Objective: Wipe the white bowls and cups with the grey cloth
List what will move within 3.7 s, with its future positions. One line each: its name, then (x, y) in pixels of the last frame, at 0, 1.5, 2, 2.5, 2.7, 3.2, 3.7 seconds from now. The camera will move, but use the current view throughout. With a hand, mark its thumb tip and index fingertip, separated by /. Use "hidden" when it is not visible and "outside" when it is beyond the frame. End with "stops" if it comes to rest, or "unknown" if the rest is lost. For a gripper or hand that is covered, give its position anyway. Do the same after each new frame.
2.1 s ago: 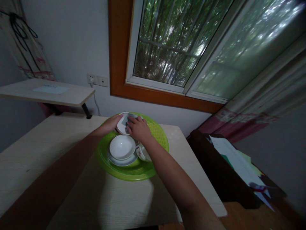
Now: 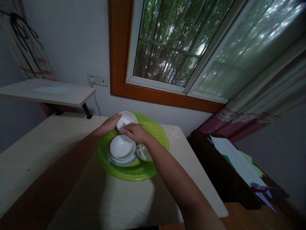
white bowl with red and black pattern: (127, 121) (127, 121) (126, 119) (128, 122) (127, 121) (126, 118) (123, 115)
grey cloth: (124, 127) (127, 119) (123, 123) (123, 122) (126, 121) (120, 125) (136, 116)
left hand: (123, 116)/(124, 118) (123, 114)/(124, 118) (120, 112)/(122, 116) (123, 115)/(125, 118) (123, 114)/(124, 118) (119, 111)/(121, 114) (115, 108)/(117, 111)
right hand: (121, 131)/(121, 131) (117, 135)/(126, 121) (119, 135)/(122, 133) (116, 139)/(121, 126) (117, 136)/(125, 124) (119, 135)/(118, 125) (137, 116)/(139, 118)

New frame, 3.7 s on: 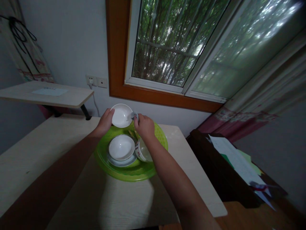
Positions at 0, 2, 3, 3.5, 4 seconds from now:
white bowl with red and black pattern: (122, 116) (128, 122) stops
grey cloth: (134, 116) (135, 135) (136, 123) (136, 116) (135, 134)
left hand: (114, 110)/(116, 112) (125, 122)/(125, 111) (124, 124)/(123, 116) (119, 124)/(126, 115) (122, 123)/(123, 118)

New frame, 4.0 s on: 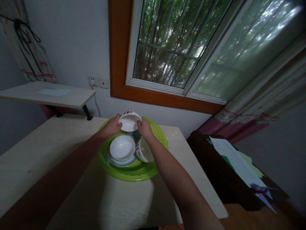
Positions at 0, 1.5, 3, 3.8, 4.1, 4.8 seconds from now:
grey cloth: (135, 134) (137, 135) hidden (136, 133) (135, 133) (138, 117)

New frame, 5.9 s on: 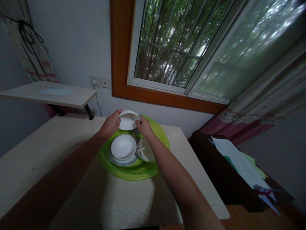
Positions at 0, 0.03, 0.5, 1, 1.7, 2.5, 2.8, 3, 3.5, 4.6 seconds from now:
grey cloth: (137, 130) (137, 130) (135, 133) (133, 132) (133, 133) (132, 132) (132, 132) (133, 132) (140, 119) (127, 119)
right hand: (137, 121)/(135, 116) (137, 122)/(135, 116) (137, 123)/(134, 120) (134, 125)/(133, 118) (134, 123)/(135, 118) (134, 123)/(133, 120) (134, 123)/(133, 120) (134, 123)/(133, 119) (138, 120)/(135, 115) (126, 132)/(127, 122)

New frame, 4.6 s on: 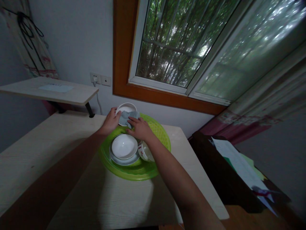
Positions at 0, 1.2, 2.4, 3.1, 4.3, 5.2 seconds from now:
white bowl with red and black pattern: (127, 114) (127, 114) (133, 119) stops
grey cloth: (128, 118) (130, 117) (135, 124) stops
left hand: (120, 112)/(120, 109) (122, 110)/(121, 110) (123, 123)/(131, 113) (125, 122)/(128, 110) (123, 121)/(127, 114) (122, 120)/(125, 115)
right hand: (127, 131)/(127, 121) (135, 120)/(134, 117) (142, 123)/(138, 114) (140, 120)/(136, 117) stops

